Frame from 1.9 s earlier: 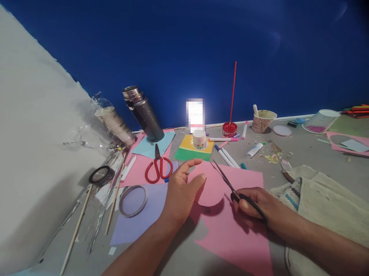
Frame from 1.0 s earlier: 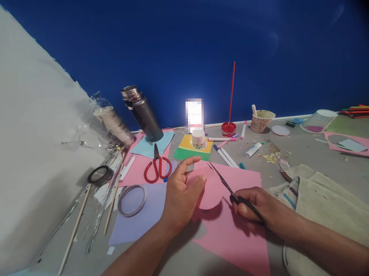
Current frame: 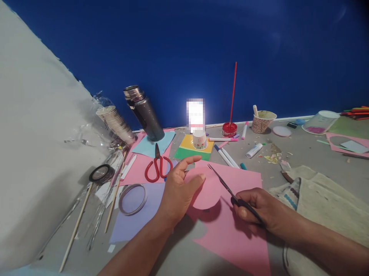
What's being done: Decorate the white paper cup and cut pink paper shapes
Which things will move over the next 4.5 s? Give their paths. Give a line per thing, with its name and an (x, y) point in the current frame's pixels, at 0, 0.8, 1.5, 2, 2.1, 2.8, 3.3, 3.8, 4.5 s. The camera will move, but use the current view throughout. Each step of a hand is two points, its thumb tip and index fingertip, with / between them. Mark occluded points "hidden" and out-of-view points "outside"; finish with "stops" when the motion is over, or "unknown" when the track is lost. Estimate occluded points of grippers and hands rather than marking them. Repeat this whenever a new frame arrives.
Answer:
black-handled scissors: (234, 198) (233, 199) (234, 202) (234, 204) (234, 204) (234, 209) (235, 213) (245, 183) (257, 166)
pink paper circle: (205, 189) (204, 191) (201, 193) (199, 196) (199, 197) (194, 201) (194, 207) (220, 191) (231, 194)
left hand: (207, 176)/(200, 159) (207, 176)/(202, 160) (206, 180)/(203, 166) (205, 176)/(205, 182) (204, 177)/(204, 184) (203, 182)/(202, 189) (206, 188)/(202, 198) (218, 172)/(219, 178) (232, 186)/(221, 190)
right hand: (233, 210)/(245, 221) (232, 214)/(245, 224) (232, 219)/(248, 227) (231, 225)/(247, 228) (231, 225)/(247, 229) (232, 229)/(249, 235) (233, 234)/(252, 237) (236, 206)/(234, 193) (244, 179)/(248, 182)

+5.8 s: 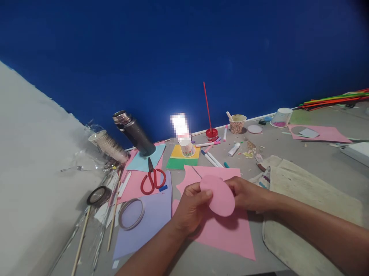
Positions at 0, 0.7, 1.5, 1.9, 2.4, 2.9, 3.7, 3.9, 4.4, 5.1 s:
black-handled scissors: (222, 189) (217, 185) (222, 171) (214, 181) (211, 185) (222, 173) (216, 180) (216, 182) stops
pink paper circle: (217, 195) (202, 177) (185, 173) (186, 173) (188, 174) (199, 176) (193, 176) stops
left hand: (214, 190)/(216, 190) (202, 177)/(200, 175) (196, 175)/(191, 178) (195, 173)/(190, 178) (194, 170)/(195, 176) (204, 175)/(203, 175) (194, 177)/(194, 171) stops
right hand: (221, 204)/(223, 203) (220, 189)/(218, 191) (219, 174)/(219, 172) (209, 187)/(216, 200) (207, 192)/(214, 206) (209, 188)/(215, 184) (214, 185)/(223, 202) (216, 190)/(224, 201) (214, 194)/(225, 200) (213, 194)/(228, 200)

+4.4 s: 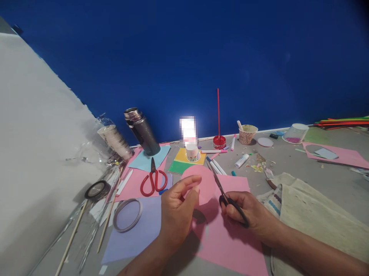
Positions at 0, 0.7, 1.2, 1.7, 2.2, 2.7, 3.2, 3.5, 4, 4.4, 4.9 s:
black-handled scissors: (224, 195) (224, 197) (224, 196) (224, 196) (224, 196) (224, 196) (224, 198) (225, 197) (225, 197) (225, 198) (229, 209)
pink paper circle: (199, 183) (199, 183) (198, 184) (199, 185) (198, 184) (197, 184) (196, 184) (197, 185) (197, 185) (197, 185) (210, 196)
left hand: (198, 188)/(199, 178) (198, 188)/(199, 178) (198, 188)/(200, 179) (197, 188)/(199, 179) (197, 187)/(198, 178) (197, 187)/(198, 178) (196, 186)/(198, 178) (195, 186)/(198, 180) (196, 186)/(199, 181) (196, 187)/(199, 182) (206, 187)/(195, 174)

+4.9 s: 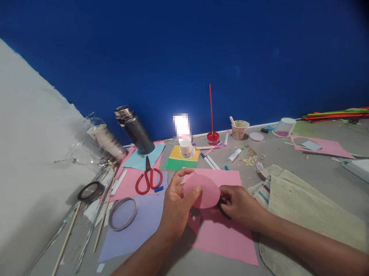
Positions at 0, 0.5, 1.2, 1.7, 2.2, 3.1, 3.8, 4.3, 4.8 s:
black-handled scissors: (221, 202) (218, 203) (209, 184) (204, 195) stops
pink paper circle: (202, 191) (204, 216) (201, 201) (196, 179) (202, 172) (202, 175) stops
left hand: (198, 183)/(189, 170) (214, 193)/(207, 199) (203, 184)/(196, 175) (193, 168)/(188, 167) (193, 171)/(193, 169) (198, 176)/(195, 180) (200, 175)/(197, 180) (201, 176)/(200, 183) (204, 178)/(202, 184)
right hand: (218, 206)/(224, 207) (220, 212)/(222, 212) (216, 192)/(220, 195) (210, 186)/(203, 175) (206, 173)/(210, 180) (204, 176)/(208, 178) (206, 177)/(211, 179) (205, 177)/(209, 179) (205, 175)/(213, 180)

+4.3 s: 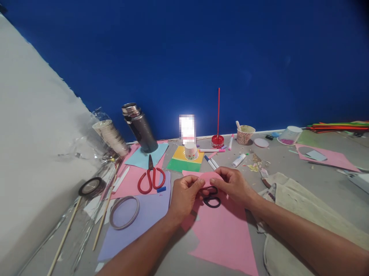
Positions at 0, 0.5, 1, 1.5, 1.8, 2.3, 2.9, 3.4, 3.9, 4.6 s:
pink paper circle: (209, 179) (209, 179) (208, 180) (208, 180) (207, 182) (209, 183) (209, 185) (210, 185) (204, 176) (191, 167)
left hand: (207, 179)/(205, 186) (210, 181)/(207, 187) (212, 184)/(206, 194) (216, 185)/(208, 194) (216, 185)/(208, 193) (216, 188)/(211, 190) (218, 190)/(211, 185) (219, 190)/(211, 186) (208, 178)/(205, 180) (188, 168)/(182, 179)
right hand: (211, 180)/(214, 183) (212, 179)/(218, 184) (211, 178)/(220, 185) (211, 180)/(219, 186) (209, 184)/(214, 189) (213, 191)/(211, 185) (214, 192)/(209, 185) (215, 192)/(209, 185) (217, 180)/(215, 181) (213, 198)/(210, 197)

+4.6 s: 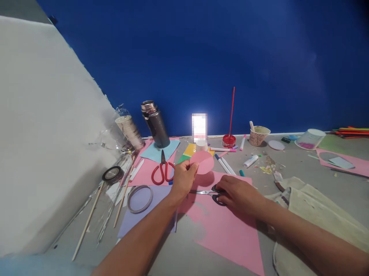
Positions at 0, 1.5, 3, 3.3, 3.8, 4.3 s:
black-handled scissors: (212, 193) (216, 184) (213, 184) (213, 185) (217, 185) (214, 189)
pink paper circle: (202, 163) (200, 165) (197, 164) (197, 164) (193, 159) (193, 156)
left hand: (198, 163)/(193, 173) (200, 168)/(199, 168) (197, 168)/(197, 167) (198, 167)/(195, 167) (191, 163)/(188, 165) (193, 162)/(184, 167)
right hand: (221, 194)/(219, 194) (213, 193)/(228, 200) (210, 193)/(226, 199) (210, 194)/(226, 199) (217, 194)/(230, 197) (226, 195)/(223, 193)

